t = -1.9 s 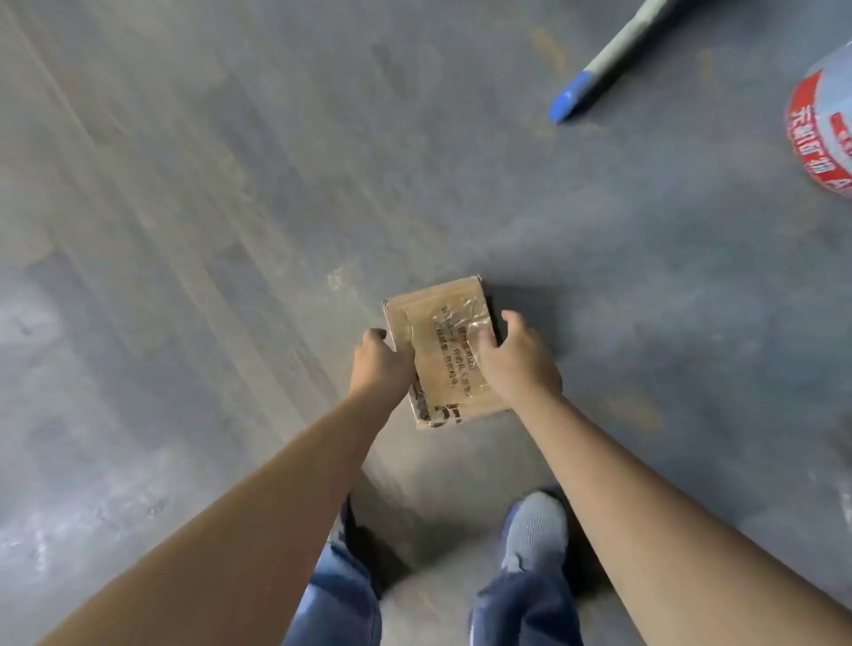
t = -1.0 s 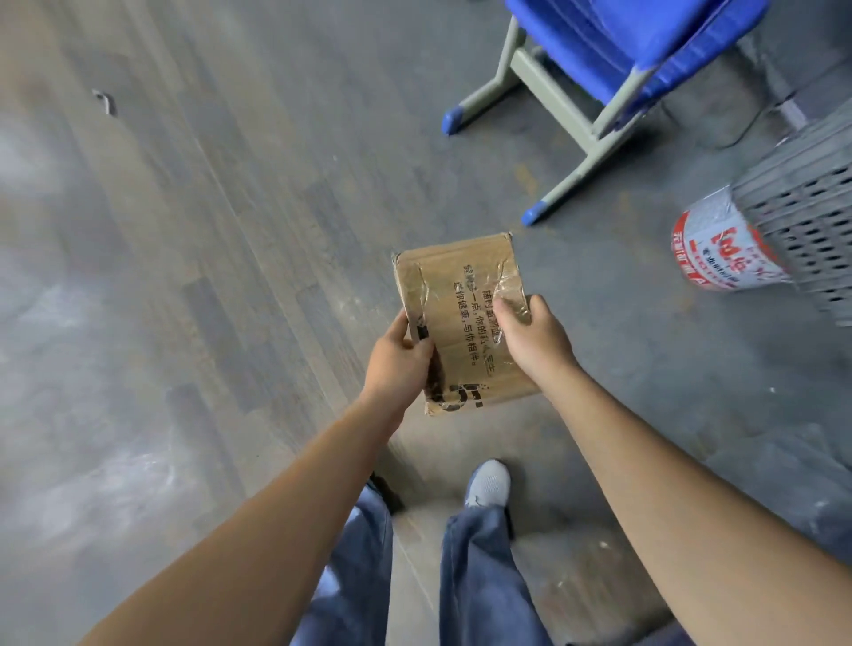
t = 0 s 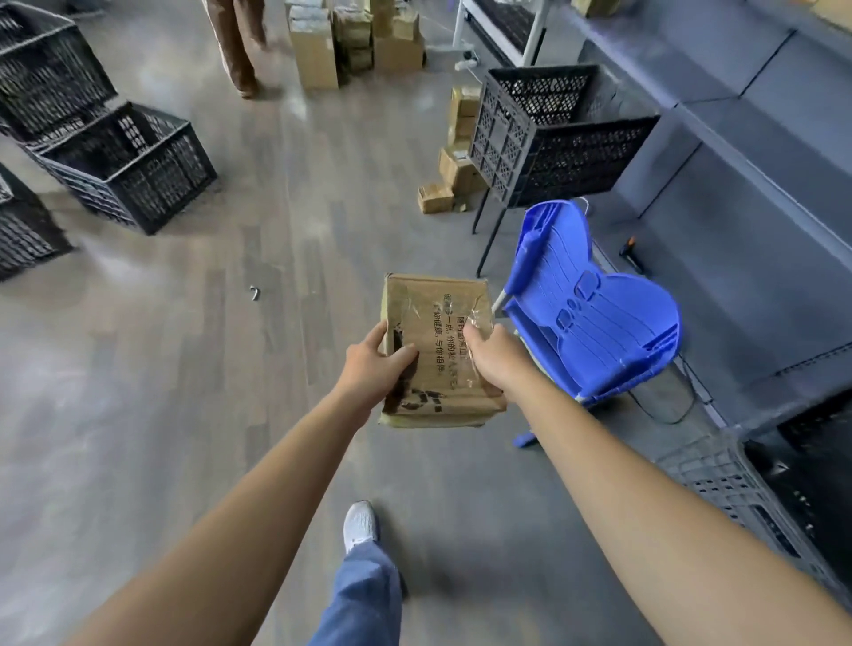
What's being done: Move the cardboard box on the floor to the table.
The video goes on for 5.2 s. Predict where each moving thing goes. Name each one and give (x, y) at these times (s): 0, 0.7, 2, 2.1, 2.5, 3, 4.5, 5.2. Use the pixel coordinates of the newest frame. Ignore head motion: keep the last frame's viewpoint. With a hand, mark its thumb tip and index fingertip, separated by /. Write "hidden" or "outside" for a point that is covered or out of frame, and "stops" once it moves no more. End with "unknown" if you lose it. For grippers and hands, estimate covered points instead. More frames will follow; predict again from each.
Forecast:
small taped cardboard parcels: (438, 349) (382, 195) (364, 22) (358, 11) outside outside outside outside
left hand: (416, 343)/(410, 320) (349, 149)/(342, 140) outside outside outside outside outside outside
right hand: (469, 322)/(487, 334) (399, 129)/(413, 156) outside outside outside outside outside outside

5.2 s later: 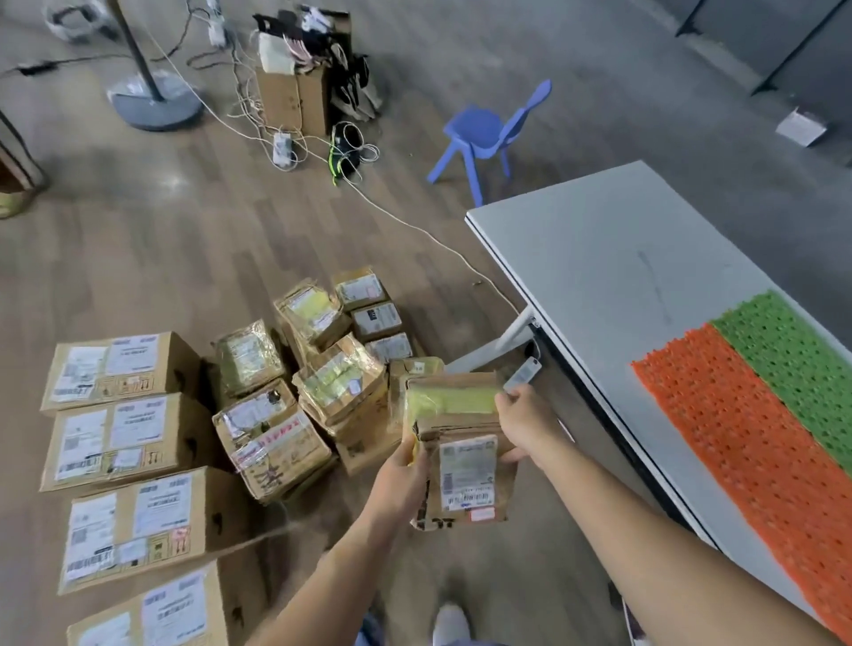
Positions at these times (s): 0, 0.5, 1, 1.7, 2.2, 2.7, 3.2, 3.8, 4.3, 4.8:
small taped cardboard parcels: (459, 450) (434, 403) (421, 383) (422, 390) stops
large PICO cardboard box: (166, 610) (166, 610) (166, 610) (166, 610) (166, 610) (166, 610) (173, 629) (223, 603) (298, 575) (499, 592)
left hand: (434, 436)/(431, 431) (412, 378)/(406, 387) (402, 380)/(407, 373) (347, 400)/(340, 381) (270, 500)/(255, 479) (166, 608)/(156, 583) outside outside outside/(159, 645) outside
right hand: (499, 392)/(504, 393) (450, 358)/(456, 354) (431, 379)/(433, 359) (376, 381)/(372, 356) (305, 445)/(296, 421) (237, 534)/(235, 511) (217, 604)/(231, 584) (270, 580)/(270, 595) (375, 585)/(363, 564) outside

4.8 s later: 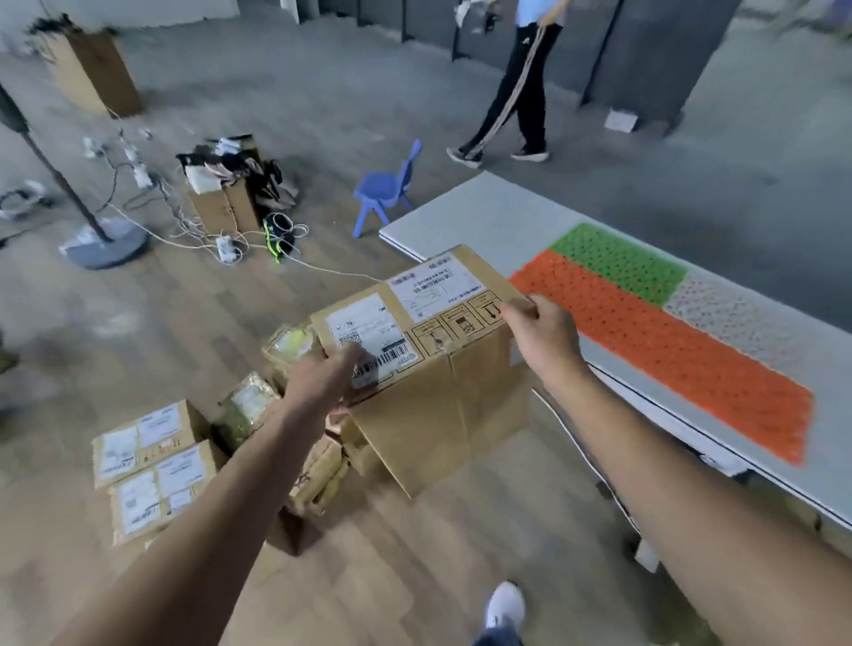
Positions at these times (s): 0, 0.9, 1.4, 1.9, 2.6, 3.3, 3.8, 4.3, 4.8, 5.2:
large PICO cardboard box: (426, 362) (732, 246) (726, 229) (694, 217) (674, 215) (651, 215) (644, 207) (637, 206) (634, 206) (634, 199)
left hand: (359, 349)/(362, 357) (667, 202)/(642, 197) (669, 178)/(650, 197) (706, 162)/(705, 152) (645, 162)/(653, 170) (596, 188)/(587, 197) (589, 181)/(588, 190) (578, 185)/(581, 190) (579, 181)/(579, 184) (587, 197)/(586, 189)
right hand: (506, 307)/(507, 325) (808, 138)/(803, 155) (787, 135)/(796, 147) (752, 181)/(784, 174) (735, 247)/(772, 253) (712, 235)/(707, 264) (700, 233)/(692, 254) (699, 232)/(692, 246) (695, 230)/(701, 244) (657, 239)/(685, 228)

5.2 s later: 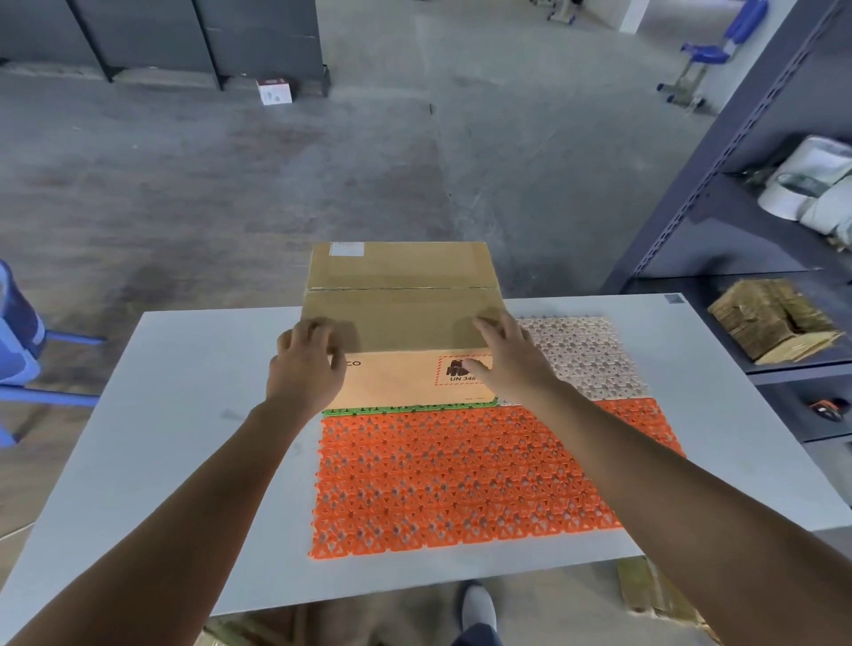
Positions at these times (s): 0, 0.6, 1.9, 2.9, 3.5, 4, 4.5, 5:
left hand: (339, 350)/(328, 331) (342, 435)/(322, 378) unknown
right hand: (461, 359)/(476, 318) (426, 425)/(422, 375) outside outside outside unknown

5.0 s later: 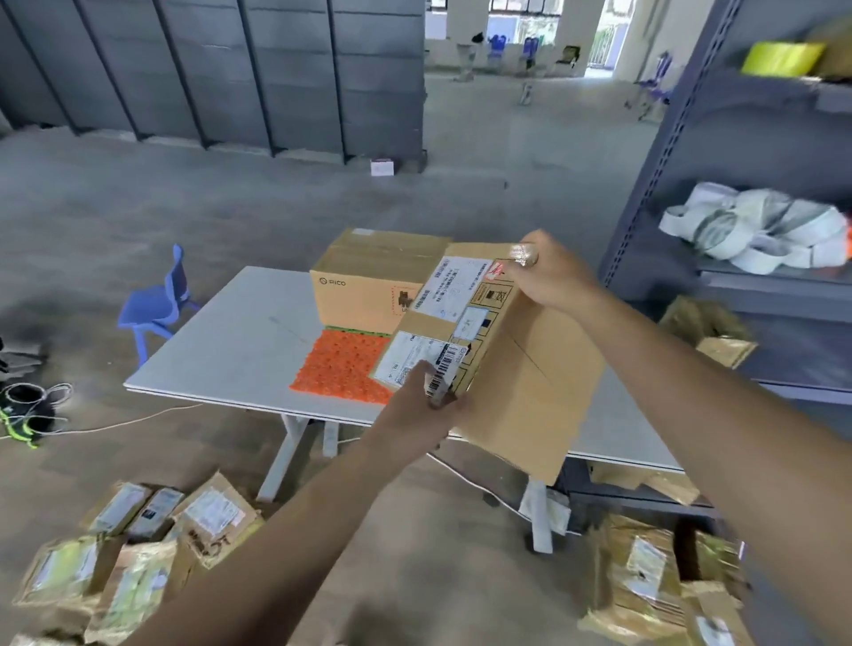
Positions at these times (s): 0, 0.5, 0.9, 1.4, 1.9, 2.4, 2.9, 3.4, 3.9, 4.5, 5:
large PICO cardboard box: (493, 357) (516, 311) (523, 304) (536, 309) (543, 273) (521, 288) (510, 290) stops
left hand: (471, 402)/(448, 376) (501, 337)/(479, 326) (515, 291)/(508, 258) (527, 258)/(530, 259) (490, 249)/(494, 252) (470, 265)/(471, 266) (455, 280)/(453, 263) (451, 301)/(455, 264) (448, 305)/(446, 267) (446, 299)/(454, 269) (409, 271)/(405, 259)
right hand: (503, 263)/(516, 253) (533, 233)/(540, 225) (545, 230)/(557, 225) (589, 316)/(596, 346) (592, 281)/(600, 279) (567, 292)/(576, 271) (557, 291)/(568, 280) (560, 289)/(572, 282) (562, 289)/(575, 286) (541, 288)/(559, 281) (474, 278)/(487, 268)

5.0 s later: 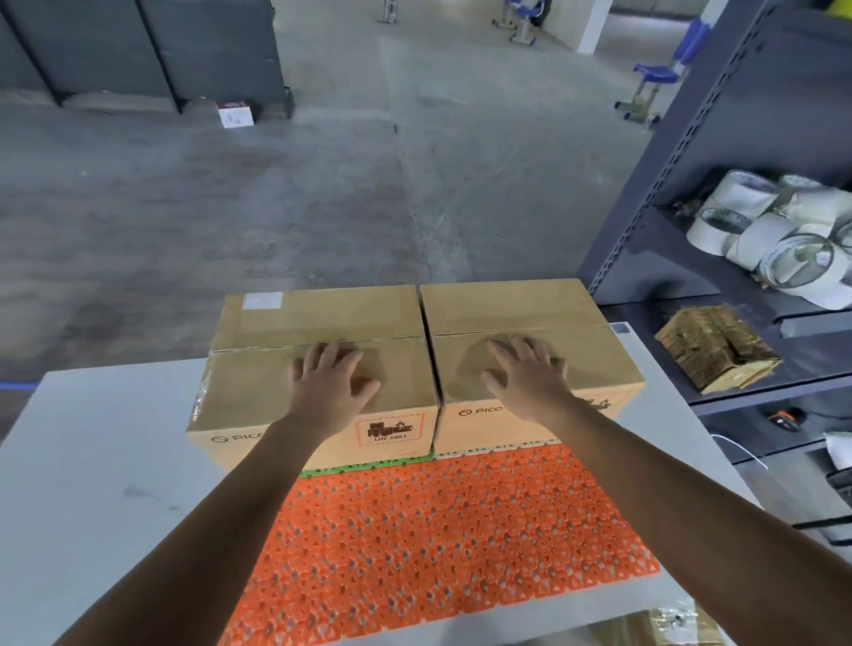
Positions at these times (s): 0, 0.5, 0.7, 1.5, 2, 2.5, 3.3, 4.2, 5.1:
left hand: (378, 380)/(360, 349) (318, 378)/(255, 353) (322, 381)/(262, 353) (364, 524)/(326, 477) outside unknown
right hand: (482, 369)/(490, 340) (441, 374)/(458, 334) (440, 377)/(456, 335) (422, 478)/(417, 432) outside outside outside outside unknown

